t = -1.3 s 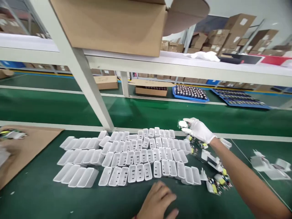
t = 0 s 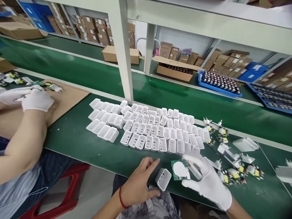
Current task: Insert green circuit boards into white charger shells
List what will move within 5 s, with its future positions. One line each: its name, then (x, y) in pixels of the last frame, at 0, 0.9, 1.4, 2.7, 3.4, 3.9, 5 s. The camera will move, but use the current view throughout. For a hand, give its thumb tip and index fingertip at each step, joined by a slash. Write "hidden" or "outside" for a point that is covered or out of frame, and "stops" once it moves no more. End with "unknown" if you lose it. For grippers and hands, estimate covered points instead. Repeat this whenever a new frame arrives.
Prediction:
green circuit board with plug cap: (181, 170) (172, 165) (174, 165) (173, 167) stops
white charger shell: (163, 179) (166, 168) stops
left hand: (159, 194)/(160, 161) (168, 173)/(170, 156) (169, 170)/(172, 154) (171, 174)/(173, 155) stops
right hand: (183, 180)/(183, 158) (176, 170)/(175, 163) (177, 170)/(177, 164) (177, 171)/(174, 164) (179, 170)/(176, 164) (177, 170)/(176, 164) (176, 169)/(175, 165)

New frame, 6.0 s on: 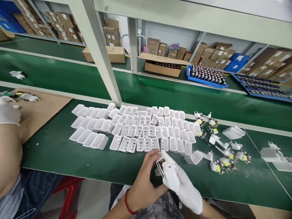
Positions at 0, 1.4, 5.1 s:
green circuit board with plug cap: (163, 167) (167, 167) (199, 97)
white charger shell: (161, 168) (164, 167) (200, 99)
left hand: (166, 181)/(161, 156) (162, 167)/(161, 153) unknown

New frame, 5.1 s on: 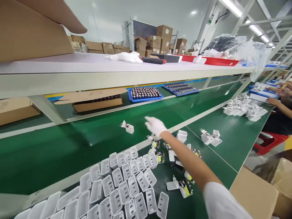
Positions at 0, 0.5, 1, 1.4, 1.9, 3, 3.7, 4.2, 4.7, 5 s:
green circuit board with plug cap: hidden (164, 136) (170, 129) outside outside outside outside outside stops
white charger shell: (163, 205) (163, 205) outside outside outside outside outside outside outside outside
right hand: (146, 124)/(146, 118) (163, 138)/(163, 133) (168, 132)/(171, 118) outside/(150, 188) outside/(141, 218) outside outside outside outside outside

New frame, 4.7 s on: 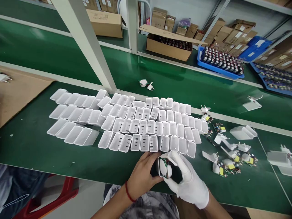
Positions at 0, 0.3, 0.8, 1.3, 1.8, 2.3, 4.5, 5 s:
green circuit board with plug cap: (166, 168) (164, 167) (166, 177) (162, 185) (167, 184) (212, 191) (201, 81) (218, 93)
white charger shell: (161, 167) (160, 168) (163, 181) (165, 188) (169, 188) (198, 188) (197, 86) (213, 94)
green circuit board with plug cap: (144, 83) (144, 83) (144, 83) (144, 83) (144, 83) (144, 83) (144, 83) outside
left hand: (159, 174)/(162, 155) (160, 175)/(161, 154) (166, 182)/(165, 162) (159, 175)/(166, 161) (162, 172)/(170, 162) (184, 190)/(178, 155) unknown
right hand: (171, 173)/(173, 152) (170, 173)/(169, 152) (168, 180)/(169, 158) (164, 175)/(158, 156) (167, 171)/(160, 152) (198, 172)/(183, 162) (197, 89)/(200, 87) (225, 94)/(228, 91)

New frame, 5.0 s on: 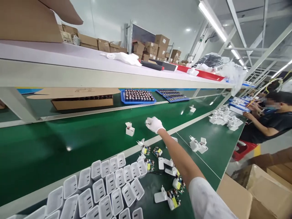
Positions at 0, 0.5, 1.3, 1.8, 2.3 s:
green circuit board with plug cap: (148, 122) outside outside outside hidden
right hand: (145, 125)/(147, 121) outside outside outside unknown

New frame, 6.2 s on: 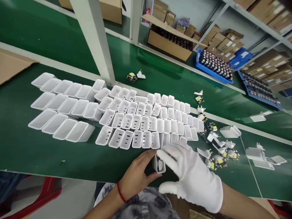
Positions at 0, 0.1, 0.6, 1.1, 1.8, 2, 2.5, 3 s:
green circuit board with plug cap: (161, 164) (160, 163) (161, 164) (160, 176) (165, 177) (162, 181) (169, 187) (175, 169)
white charger shell: (159, 164) (159, 164) (160, 165) (160, 179) (166, 182) (165, 183) (170, 189) (175, 174)
green circuit board with plug cap: (199, 99) (199, 99) (208, 100) (228, 145) (206, 170) stops
left hand: (159, 173)/(158, 151) (160, 172)/(156, 150) (159, 158)/(159, 153) (157, 169)/(157, 160) (162, 178)/(160, 162) (164, 183)/(165, 161) (161, 187)/(165, 159) (172, 168)/(164, 146)
right hand: (160, 181)/(161, 149) (191, 131)/(192, 121) (203, 101)/(207, 100) (215, 144)/(213, 128) (173, 191)/(168, 156) (167, 183)/(161, 154) (172, 189)/(160, 166) (173, 184)/(174, 158)

